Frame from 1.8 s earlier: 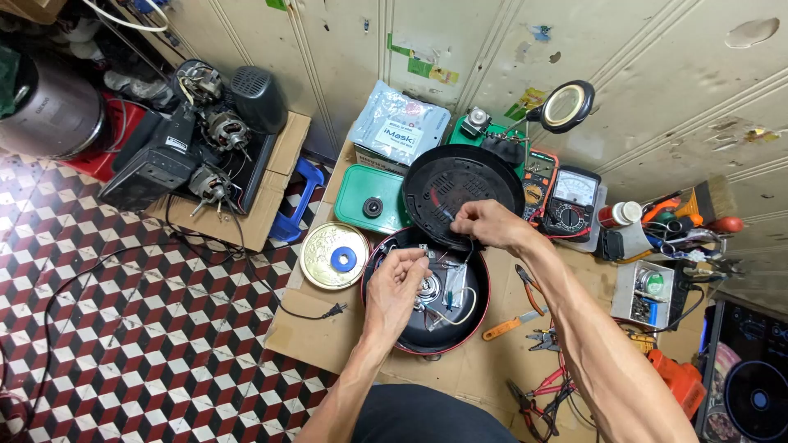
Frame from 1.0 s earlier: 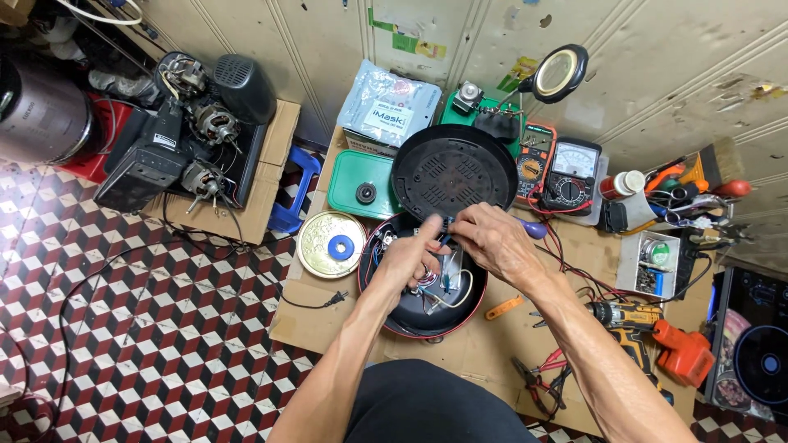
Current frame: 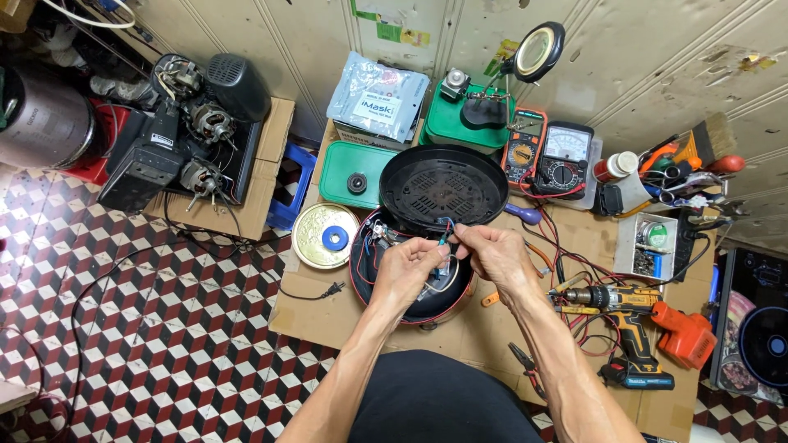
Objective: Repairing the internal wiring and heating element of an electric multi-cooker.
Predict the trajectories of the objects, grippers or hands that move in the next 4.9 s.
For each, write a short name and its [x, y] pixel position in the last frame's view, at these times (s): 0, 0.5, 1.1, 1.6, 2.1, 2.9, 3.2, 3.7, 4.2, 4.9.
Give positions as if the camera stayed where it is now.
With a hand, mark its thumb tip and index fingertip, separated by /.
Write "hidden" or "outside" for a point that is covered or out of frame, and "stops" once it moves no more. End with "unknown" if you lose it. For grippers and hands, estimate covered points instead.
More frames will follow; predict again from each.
round black vented cooker base cover: [443, 190] [431, 205] [410, 214] [411, 209] [406, 206] [409, 199] stops
red lead wire with metal terminal: [446, 233] [438, 250] [428, 271] [430, 267] [424, 267] [429, 260] stops
small blue-green wire sleeve: [442, 244] [432, 266] [420, 294] [429, 306] [425, 300] [427, 300] [434, 311] hidden hidden hidden
left hand: [444, 250]/[445, 251] [433, 272]/[439, 284] [419, 300]/[425, 318] [426, 314]/[435, 329] [430, 308]/[431, 322] [430, 311]/[424, 319] [415, 275]/[425, 274] [424, 265]/[426, 280] stops
right hand: [461, 228]/[454, 244] [431, 254]/[431, 266] [427, 278]/[423, 300] [434, 274]/[422, 291] [434, 285]/[416, 299] [435, 288]/[423, 291] [438, 288]/[425, 294] [425, 290]/[424, 295] stops

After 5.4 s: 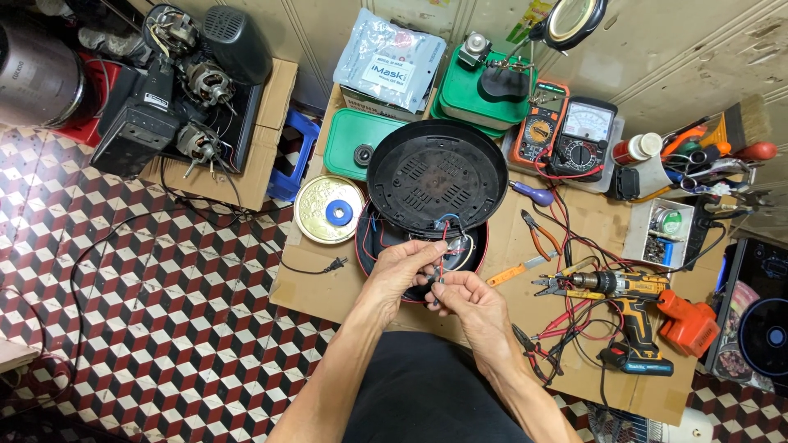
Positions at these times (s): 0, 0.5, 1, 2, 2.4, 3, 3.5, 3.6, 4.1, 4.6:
red lead wire with metal terminal: [443, 239] [443, 240] [447, 243] [481, 219] [477, 223] [455, 221] [448, 219] [448, 218] [447, 213] [446, 211]
small blue-green wire sleeve: [437, 298] [437, 295] [446, 292] [495, 246] [488, 252] [451, 260] [448, 249] [448, 249] [439, 248] [436, 247]
left hand: [440, 245]/[441, 254] [433, 251]/[439, 265] [414, 244]/[422, 251] [441, 252]/[435, 245] [438, 245]/[438, 235] [446, 237]/[447, 227] [435, 233]/[439, 231] [433, 231]/[438, 231] [430, 225]/[437, 219] [432, 225]/[440, 224]
right hand: [441, 285]/[436, 282] [445, 284]/[428, 282] [453, 280]/[441, 281] [501, 235]/[485, 233] [495, 243]/[480, 239] [458, 255]/[446, 249] [440, 255]/[435, 245] [439, 256]/[435, 246] [434, 255]/[438, 237] [433, 256]/[435, 235]

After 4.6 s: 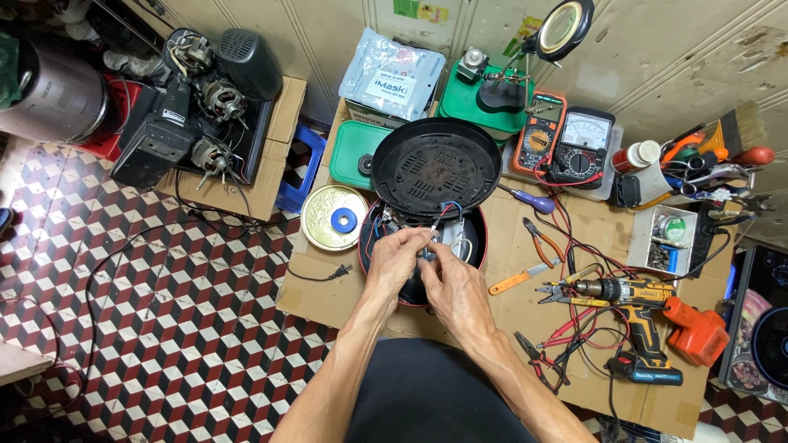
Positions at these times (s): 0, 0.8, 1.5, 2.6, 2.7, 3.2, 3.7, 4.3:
small blue-green wire sleeve: [427, 255] [427, 256] [428, 258] [447, 279] [442, 291] [492, 241] [463, 242] [461, 244]
left hand: [425, 234]/[433, 235] [424, 235]/[434, 234] [424, 235]/[433, 236] [446, 241]/[447, 246] [445, 242]/[446, 246] [439, 248]/[438, 241] stops
right hand: [424, 263]/[427, 243] [425, 264]/[426, 244] [428, 265]/[428, 247] [456, 268]/[443, 272] [450, 282]/[439, 289] [498, 239]/[491, 233] [474, 243]/[472, 237] [471, 243]/[468, 238]

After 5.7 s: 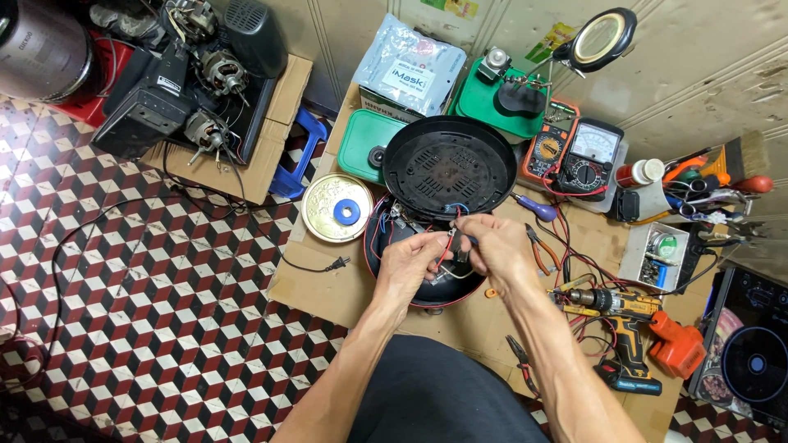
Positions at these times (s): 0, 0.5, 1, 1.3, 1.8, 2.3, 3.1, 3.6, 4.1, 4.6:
small blue-green wire sleeve: [472, 240] [466, 247] [460, 253] [460, 254] [460, 257] [464, 253] [464, 254] [463, 256] hidden hidden
right hand: [463, 221]/[455, 228] [458, 227]/[447, 226] [460, 226]/[449, 222] [459, 224]/[448, 221] [455, 229]/[445, 231] [457, 226]/[448, 232] [458, 225]/[446, 228] [459, 225]/[446, 229] [465, 230]/[454, 230] [526, 261]/[518, 260]

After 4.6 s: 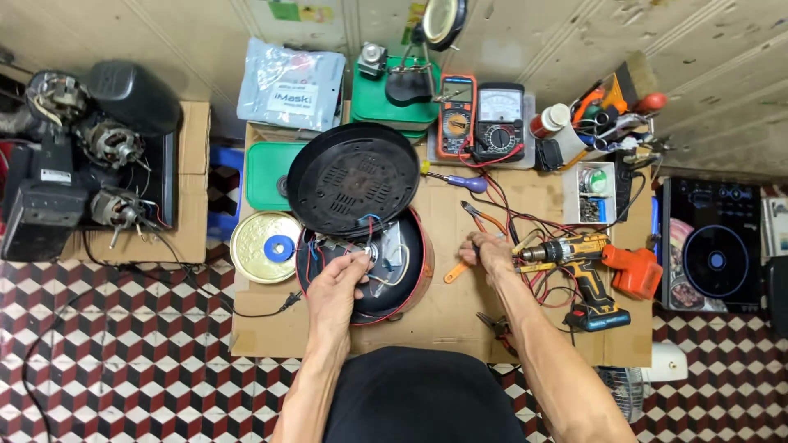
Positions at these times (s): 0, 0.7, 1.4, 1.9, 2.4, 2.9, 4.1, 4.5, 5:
green-handled pliers: hidden hidden hidden hidden hidden [627, 82] [491, 243] [437, 293] [428, 304]
left hand: [362, 260]/[367, 257] [372, 247]/[375, 251] [372, 245]/[369, 247] [373, 255]/[374, 254] [378, 251]/[381, 248] [381, 250]/[383, 251] [365, 263]/[370, 259] [374, 262]/[378, 254] [381, 265]/[385, 256]
right hand: [477, 236]/[469, 237] [514, 250]/[506, 251] [607, 154]/[617, 137] [575, 117]/[575, 109] [581, 112]/[585, 101] [649, 73]/[651, 58] [505, 265]/[483, 249] [414, 266]/[405, 253] [391, 275]/[385, 252]

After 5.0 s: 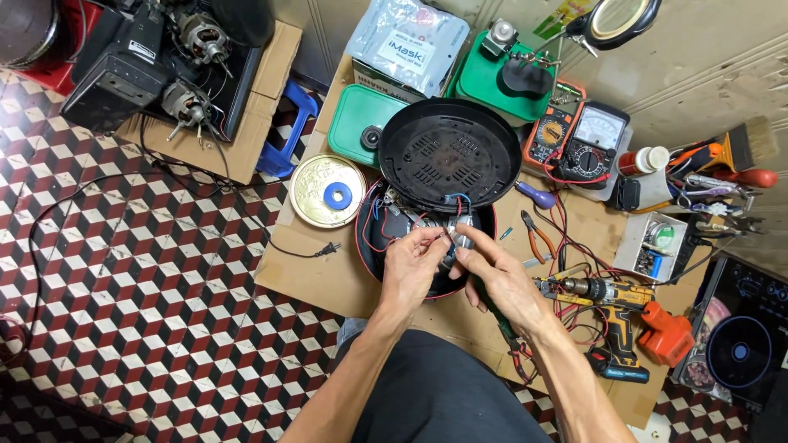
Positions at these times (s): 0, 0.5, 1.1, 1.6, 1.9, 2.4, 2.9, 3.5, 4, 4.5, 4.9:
green-handled pliers: [488, 293] [481, 288] [484, 281] [483, 281] [476, 275] [487, 279] stops

